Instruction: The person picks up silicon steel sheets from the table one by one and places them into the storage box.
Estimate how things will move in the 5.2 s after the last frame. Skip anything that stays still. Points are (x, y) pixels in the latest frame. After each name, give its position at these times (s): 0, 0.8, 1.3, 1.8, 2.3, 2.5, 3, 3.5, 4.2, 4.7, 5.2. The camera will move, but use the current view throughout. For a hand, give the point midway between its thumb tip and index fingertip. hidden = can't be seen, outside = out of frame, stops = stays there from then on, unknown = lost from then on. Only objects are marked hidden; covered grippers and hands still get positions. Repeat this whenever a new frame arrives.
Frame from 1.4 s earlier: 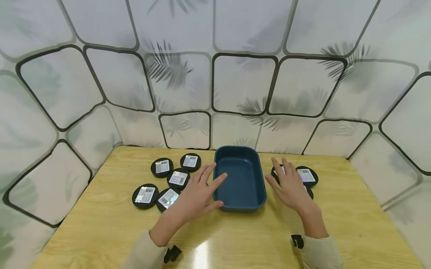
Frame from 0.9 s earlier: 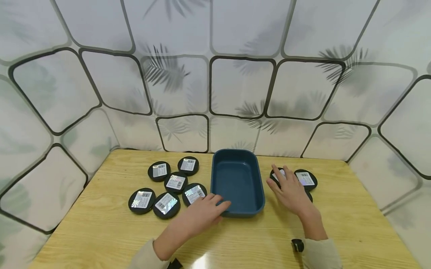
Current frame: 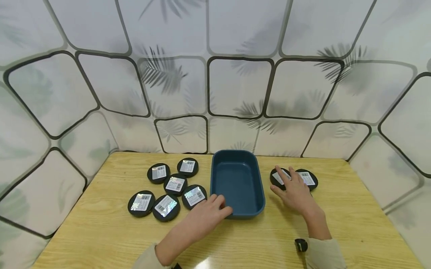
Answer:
black round steel disc with white label: (299, 196) (299, 196) (299, 196) (299, 196) (298, 196) (297, 195) (292, 194) (288, 193) (281, 193) (276, 191) (278, 191)
right hand: (273, 176) (283, 185) (286, 191) (294, 192) (295, 191) (294, 190) (290, 188) (287, 187) (281, 187) (277, 187) (278, 186)

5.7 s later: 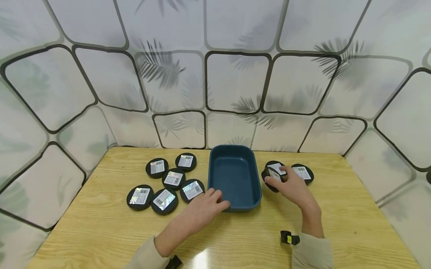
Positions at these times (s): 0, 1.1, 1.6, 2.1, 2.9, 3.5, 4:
black round steel disc with white label: (273, 176) (249, 177) (240, 182) (236, 188) (234, 192) stops
right hand: (272, 172) (245, 175) (237, 181) (232, 186) (231, 189) stops

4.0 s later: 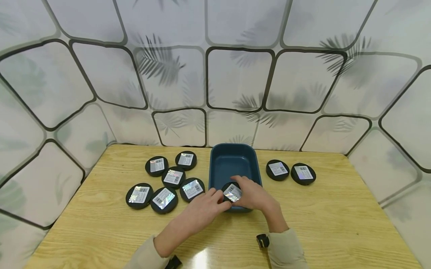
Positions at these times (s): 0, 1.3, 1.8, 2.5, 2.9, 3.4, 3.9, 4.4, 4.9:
right hand: (230, 191) (229, 185) (229, 188) (228, 187) (228, 186) (228, 186) (229, 183) (233, 177) (248, 166)

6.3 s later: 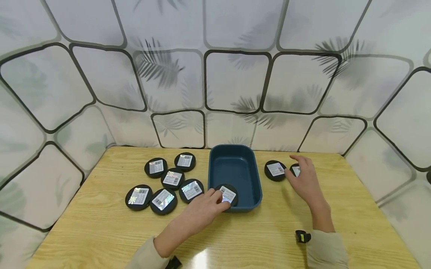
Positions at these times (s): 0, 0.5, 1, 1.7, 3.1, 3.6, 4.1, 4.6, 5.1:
right hand: (288, 163) (300, 165) (309, 171) (304, 174) (301, 173) (302, 176) (304, 180) (305, 178) (305, 170)

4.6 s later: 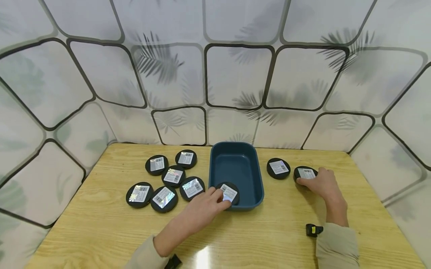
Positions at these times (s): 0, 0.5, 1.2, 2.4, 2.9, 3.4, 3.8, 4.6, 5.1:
black round steel disc with white label: (306, 175) (307, 167) (303, 163) (282, 162) (268, 161) (257, 163) (247, 168) (234, 174) (234, 169)
right hand: (308, 177) (309, 168) (305, 163) (284, 163) (271, 161) (260, 163) (248, 168) (236, 174) (235, 169)

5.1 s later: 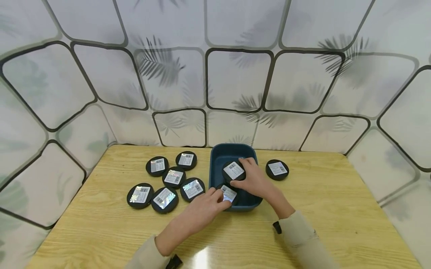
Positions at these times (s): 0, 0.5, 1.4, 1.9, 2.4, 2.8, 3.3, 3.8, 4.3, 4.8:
black round steel disc with white label: (234, 170) (230, 166) (227, 169) (225, 165) stops
right hand: (235, 170) (230, 164) (227, 172) (224, 168) (225, 164) (224, 164) (225, 163) (233, 156) (249, 157) (250, 163)

